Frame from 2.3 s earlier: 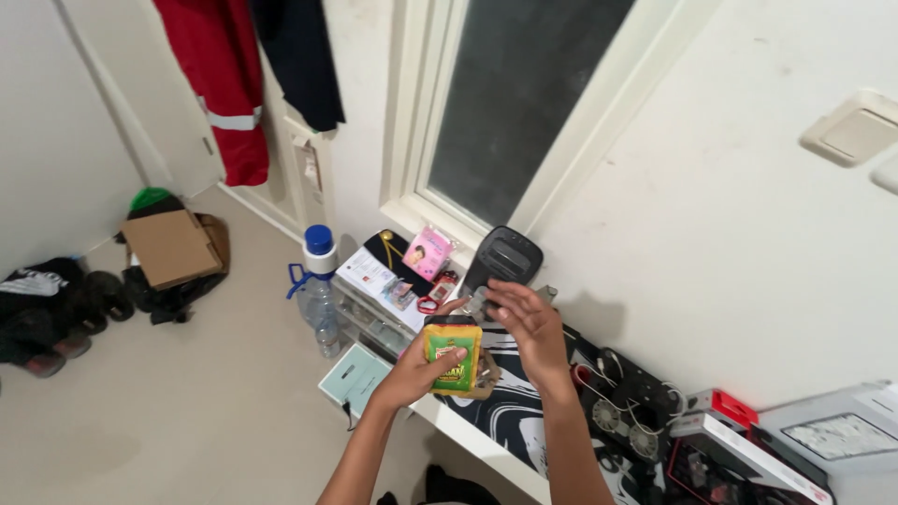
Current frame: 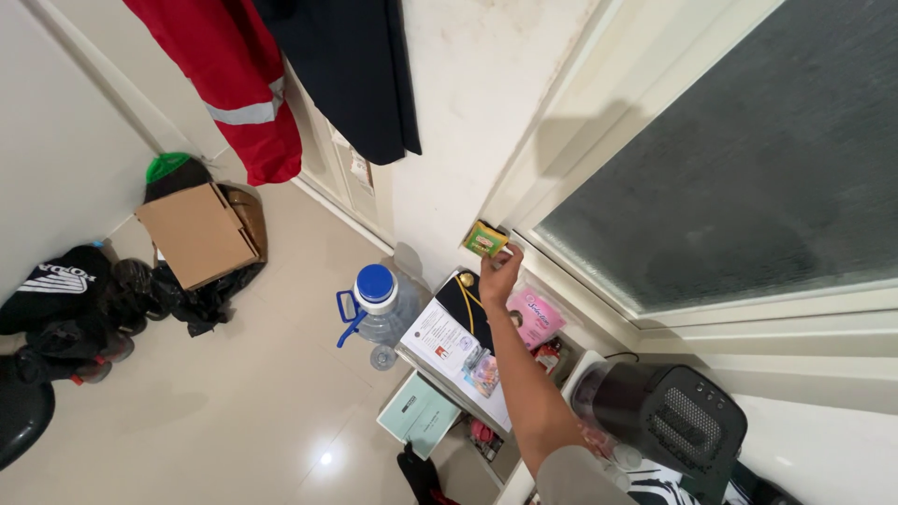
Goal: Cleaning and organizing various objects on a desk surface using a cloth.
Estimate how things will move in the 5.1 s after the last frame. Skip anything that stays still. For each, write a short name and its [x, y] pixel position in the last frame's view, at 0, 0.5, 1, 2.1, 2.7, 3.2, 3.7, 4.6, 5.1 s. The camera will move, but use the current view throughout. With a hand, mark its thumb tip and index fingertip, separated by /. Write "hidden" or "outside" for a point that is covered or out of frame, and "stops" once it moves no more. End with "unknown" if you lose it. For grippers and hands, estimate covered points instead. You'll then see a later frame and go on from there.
yellow cleaning cloth: hidden hidden outside outside outside [718, 447] [683, 388] [666, 398] [663, 459]
right hand: [485, 253]/[507, 243] [473, 263]/[500, 261] [422, 364]/[417, 352] outside outside [647, 453]/[627, 417] [621, 360]/[625, 332] [684, 376]/[702, 352] [654, 451]/[637, 425]

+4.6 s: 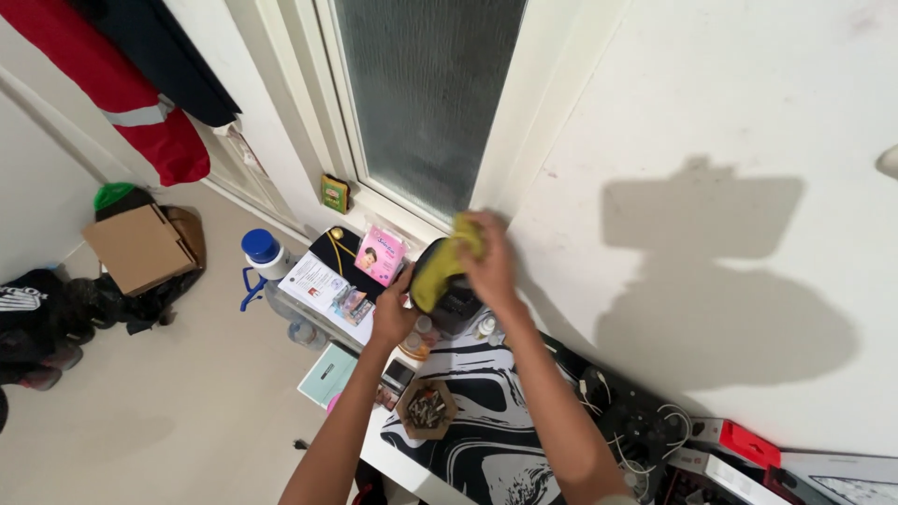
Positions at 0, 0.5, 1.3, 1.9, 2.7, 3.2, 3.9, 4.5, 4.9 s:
yellow cleaning cloth: [443, 264] [444, 313] [443, 269] [497, 313] [482, 354] [468, 362] [488, 348] [490, 341] [475, 316]
right hand: [457, 244]/[463, 219] [458, 320]/[439, 299] [430, 295]/[419, 264] [492, 313]/[491, 295] [487, 353]/[489, 328] [463, 367]/[465, 348] [511, 343]/[517, 326] [521, 333]/[511, 329] [494, 298]/[495, 292]

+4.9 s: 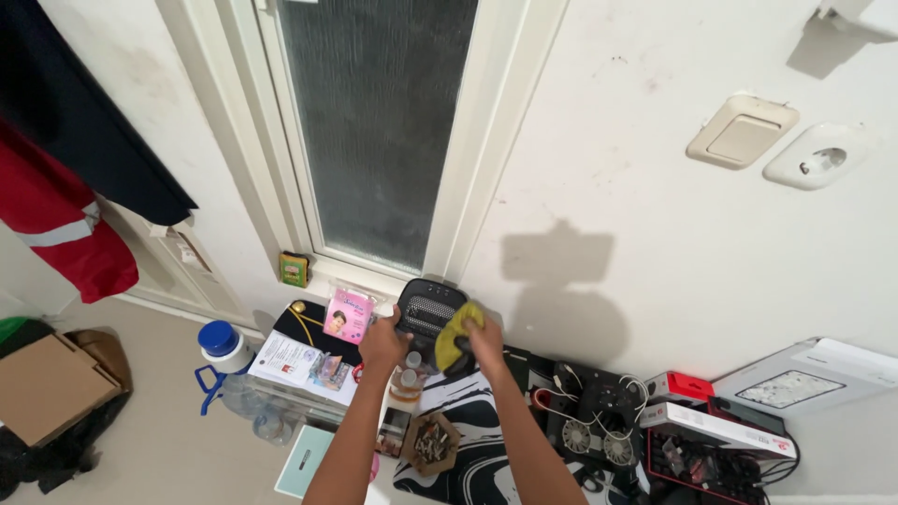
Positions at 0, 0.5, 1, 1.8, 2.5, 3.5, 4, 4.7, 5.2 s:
yellow cleaning cloth: [456, 338] [449, 306] [406, 301] [424, 307] [499, 384] outside outside outside outside
round pink tin: [373, 467] [373, 467] [373, 467] [373, 467] [373, 467] [400, 436] [418, 406] [437, 375] [441, 375]
left hand: [410, 337]/[400, 308] [412, 338]/[402, 307] [413, 340]/[402, 317] [414, 337]/[401, 307] [404, 351]/[384, 312] [404, 460]/[393, 412] [455, 411]/[464, 376] [439, 401]/[452, 369] [438, 395]/[451, 364]
right hand: [469, 318]/[467, 314] [446, 320]/[450, 296] [411, 317]/[398, 293] [428, 325]/[426, 296] [497, 389]/[490, 373] [564, 499]/[559, 478] outside outside outside

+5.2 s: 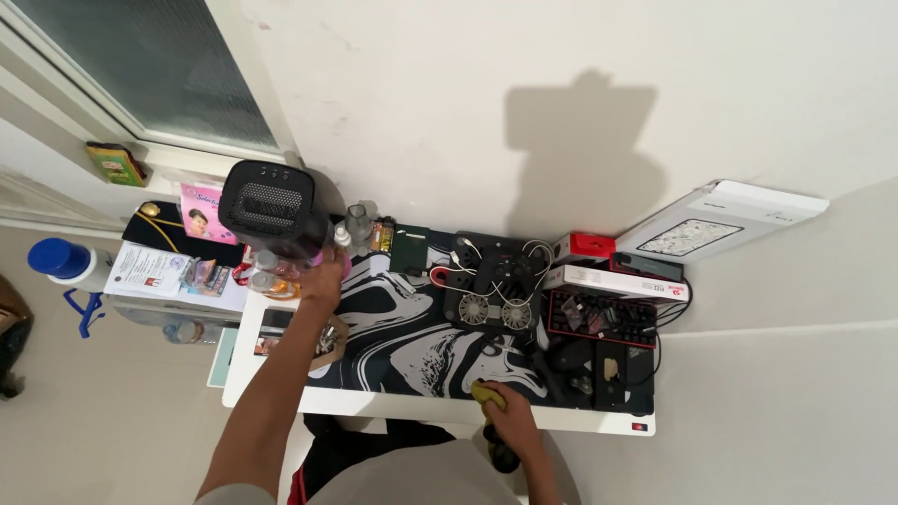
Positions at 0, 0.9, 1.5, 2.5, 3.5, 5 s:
yellow cleaning cloth: [488, 400] [458, 393] [424, 344] [374, 355] [248, 413] [499, 416]
round pink tin: [323, 260] [345, 263] stops
hexagonal wooden ashtray: [327, 339] [323, 337] [312, 374] outside outside [323, 502]
left hand: [328, 280]/[338, 247] [330, 374]/[291, 323] [314, 401]/[289, 351] outside/[205, 502] outside outside/[300, 488]
right hand: [488, 401]/[483, 382] [458, 390]/[452, 375] [423, 350]/[433, 327] [384, 342]/[380, 329] [263, 436]/[234, 411] [503, 439]/[491, 411]

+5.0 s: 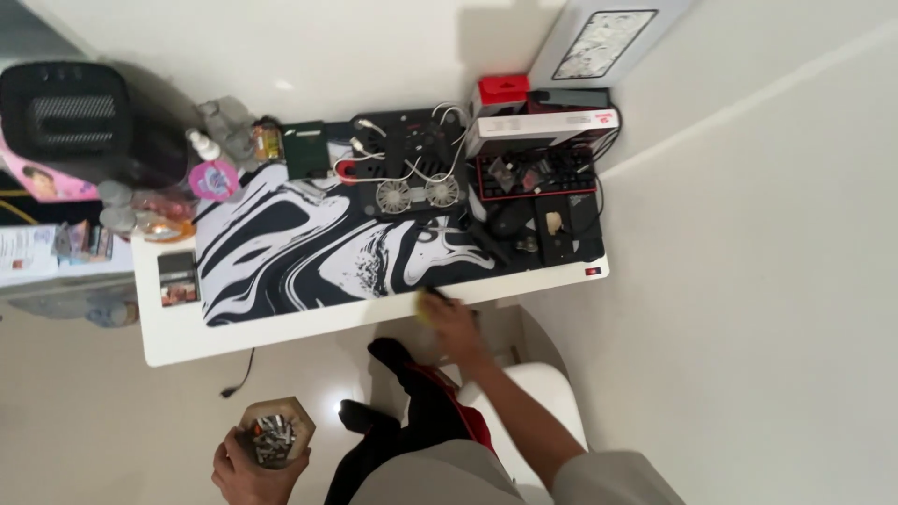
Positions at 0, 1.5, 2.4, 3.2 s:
yellow cleaning cloth: [431, 304] [589, 278] [409, 253] [303, 250]
hexagonal wooden ashtray: [274, 435] [272, 365] [244, 439] outside
left hand: [302, 453]/[236, 429] [295, 383]/[238, 357] [282, 441]/[197, 453] outside
right hand: [441, 326]/[420, 302] [586, 295]/[594, 269] [398, 278]/[408, 241] [319, 276]/[296, 247]

